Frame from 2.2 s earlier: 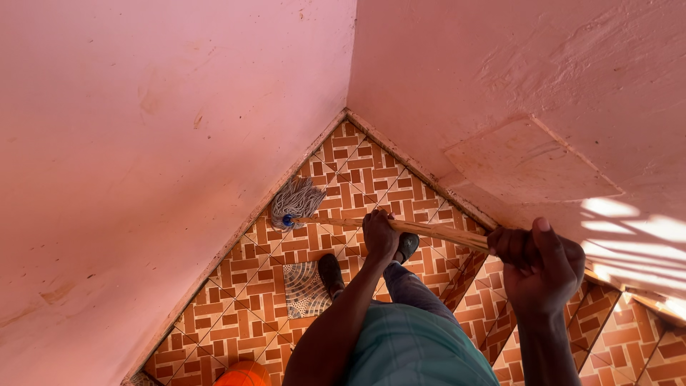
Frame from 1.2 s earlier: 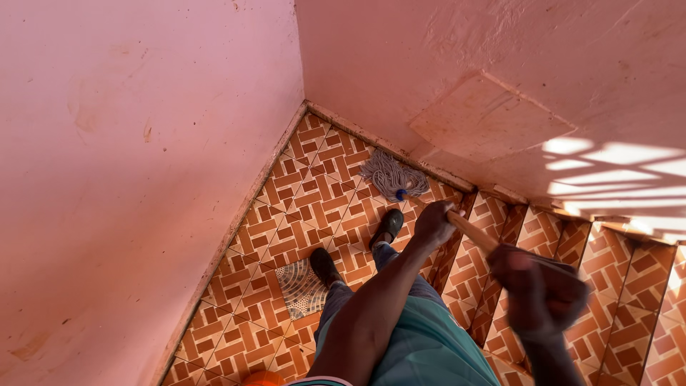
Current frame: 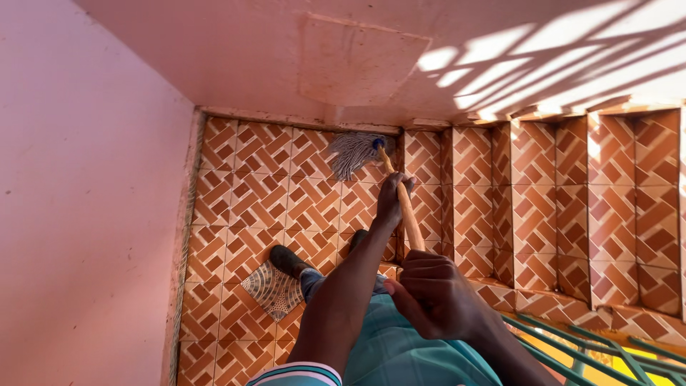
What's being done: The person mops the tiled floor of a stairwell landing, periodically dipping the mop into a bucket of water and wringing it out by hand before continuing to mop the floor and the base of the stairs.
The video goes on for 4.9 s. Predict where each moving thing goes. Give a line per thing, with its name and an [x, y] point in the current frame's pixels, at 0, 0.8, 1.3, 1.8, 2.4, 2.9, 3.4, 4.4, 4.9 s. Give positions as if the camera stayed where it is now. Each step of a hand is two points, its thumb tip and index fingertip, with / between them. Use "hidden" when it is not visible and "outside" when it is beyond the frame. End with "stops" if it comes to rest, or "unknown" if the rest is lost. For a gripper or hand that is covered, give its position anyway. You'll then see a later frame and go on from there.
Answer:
string mop with wooden handle: [399, 187] [433, 188] [388, 212] [325, 219] [450, 213] [462, 236] [479, 215] [475, 224] [407, 316]
left hand: [413, 179]/[408, 191] [452, 191]/[440, 195] [435, 211]/[417, 222] [346, 210]/[343, 222] [455, 203]/[445, 216] [477, 225]/[463, 239] [497, 217]/[484, 231] [484, 228]/[467, 236] [455, 313]/[440, 316]
right hand: [391, 283]/[420, 304] [520, 290]/[510, 322] [647, 251]/[611, 293] [455, 290]/[469, 312] [500, 313]/[524, 341] [625, 293]/[607, 334] [662, 287]/[641, 316] [593, 344]/[612, 379] outside

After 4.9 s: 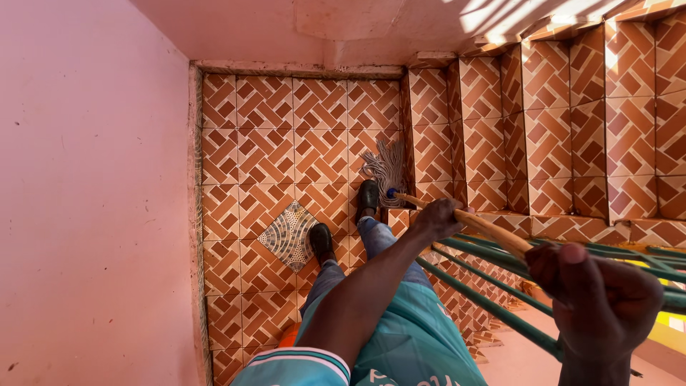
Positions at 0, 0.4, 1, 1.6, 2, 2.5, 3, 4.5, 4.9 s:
string mop with wooden handle: [424, 206] [368, 223] [296, 247] [402, 225] [408, 242] [353, 199] [289, 229] [192, 284] [200, 339]
left hand: [471, 213]/[455, 221] [420, 236]/[417, 234] [352, 234]/[344, 242] [437, 216]/[426, 228] [446, 243]/[443, 243] [383, 207]/[384, 206] [332, 208]/[327, 216] [250, 234]/[251, 242] [242, 274]/[246, 277]
right hand: [564, 256]/[542, 270] [609, 323]/[573, 367] [476, 279]/[473, 321] [427, 331]/[437, 359] [626, 324]/[593, 367] [519, 324]/[497, 343] [439, 264]/[440, 301] [305, 310]/[339, 334] [272, 300]/[309, 324]

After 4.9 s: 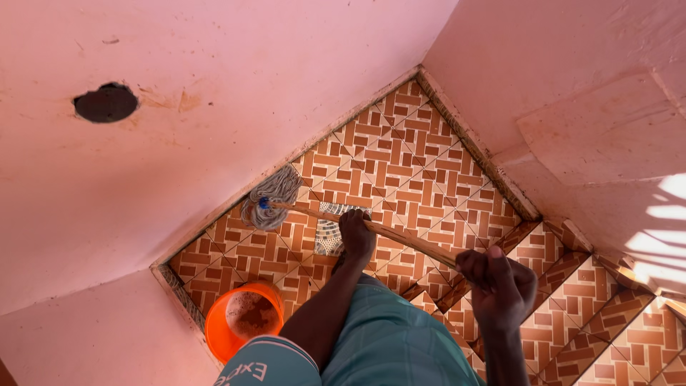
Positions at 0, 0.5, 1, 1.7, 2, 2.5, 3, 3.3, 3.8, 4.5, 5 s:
string mop with wooden handle: [334, 218] [382, 152] [412, 139] [500, 52] [457, 94] [335, 170] [322, 187] [358, 175] [324, 242] [357, 227] [385, 251]
left hand: [366, 213]/[365, 218] [408, 158]/[400, 167] [437, 149]/[430, 156] [522, 72]/[519, 74] [486, 100]/[481, 100] [360, 169]/[356, 166] [337, 163]/[333, 168] [383, 134]/[382, 138] [338, 195]/[344, 201] [373, 171]/[366, 169] [374, 197]/[375, 197]
right hand: [499, 251]/[496, 292] [444, 241]/[453, 270] [622, 125]/[618, 164] outside outside [450, 127]/[442, 142] [428, 142]/[456, 151] [461, 9]/[488, 40] [441, 165]/[469, 174] [395, 43]/[425, 58] [478, 115]/[511, 123]

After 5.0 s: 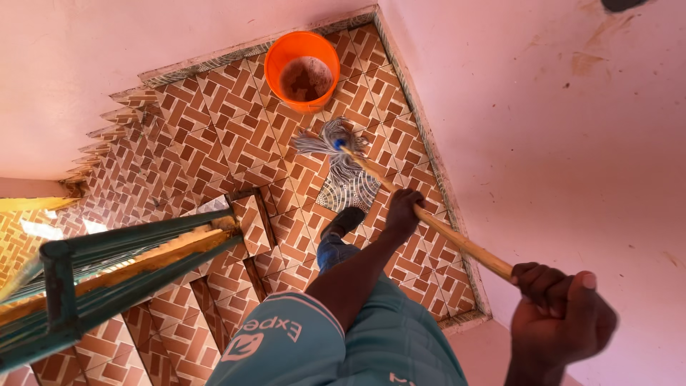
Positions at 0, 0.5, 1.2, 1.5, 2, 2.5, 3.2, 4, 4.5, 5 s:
string mop with wooden handle: [390, 188] [394, 254] [311, 246] [302, 274] [257, 269] [272, 288] [282, 262] [243, 229] [136, 135] [113, 96]
left hand: [420, 204]/[421, 205] [441, 248]/[431, 251] [370, 232]/[361, 243] [365, 254]/[358, 263] [314, 252]/[312, 256] [346, 263]/[341, 259] [349, 237]/[342, 244] [304, 198]/[302, 204] [212, 129]/[211, 135] [197, 99]/[195, 102]
right hand: [595, 278]/[561, 318] [664, 308]/[634, 347] [442, 323]/[439, 361] [496, 307]/[486, 344] [373, 349]/[376, 375] [392, 333]/[389, 376] [384, 299]/[399, 325] [321, 209]/[345, 240] [165, 130]/[191, 155] [108, 59]/[125, 88]

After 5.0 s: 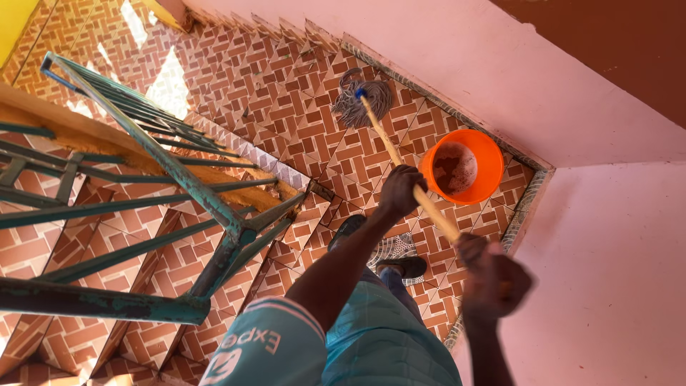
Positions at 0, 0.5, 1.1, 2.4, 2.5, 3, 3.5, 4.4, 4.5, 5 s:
string mop with wooden handle: [397, 161] [380, 194] [373, 148] [347, 204] [358, 209] [389, 224] [406, 160] [473, 242] [481, 249] [532, 278]
left hand: [425, 188]/[421, 188] [435, 209]/[426, 206] [401, 160]/[392, 160] [394, 220]/[388, 217] [409, 224]/[402, 220] [433, 239]/[435, 232] [428, 194]/[418, 170] [497, 275]/[492, 272] [498, 282]/[497, 281] [519, 294]/[505, 288]
right hand: [491, 242]/[470, 261] [616, 212]/[591, 254] [419, 229]/[410, 236] [565, 267]/[548, 306] [594, 267]/[569, 315] [599, 310]/[566, 368] [433, 254]/[432, 276] outside outside [583, 352]/[562, 375]

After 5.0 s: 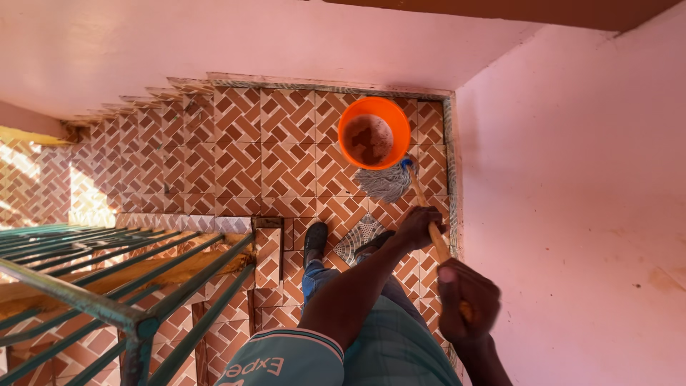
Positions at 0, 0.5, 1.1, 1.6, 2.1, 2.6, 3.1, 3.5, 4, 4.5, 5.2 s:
string mop with wooden handle: [429, 217] [485, 198] [500, 175] [528, 191] [496, 208] [446, 229] [392, 218] [352, 171] [299, 186] [331, 195] [424, 200]
left hand: [447, 229]/[435, 230] [494, 232]/[474, 225] [487, 209]/[480, 209] [536, 221]/[524, 227] [505, 240]/[502, 237] [466, 262]/[463, 258] [407, 257]/[407, 252] [366, 200]/[367, 192] [344, 192]/[335, 198] [387, 201]/[381, 200] [532, 210]/[519, 213]
right hand: [448, 273]/[449, 301] [505, 259]/[501, 279] [520, 243]/[527, 262] outside/[672, 298] outside outside/[677, 375] [573, 373]/[548, 378] [484, 263]/[462, 279] [446, 205]/[436, 237] [443, 199]/[441, 253] [394, 208]/[406, 197]

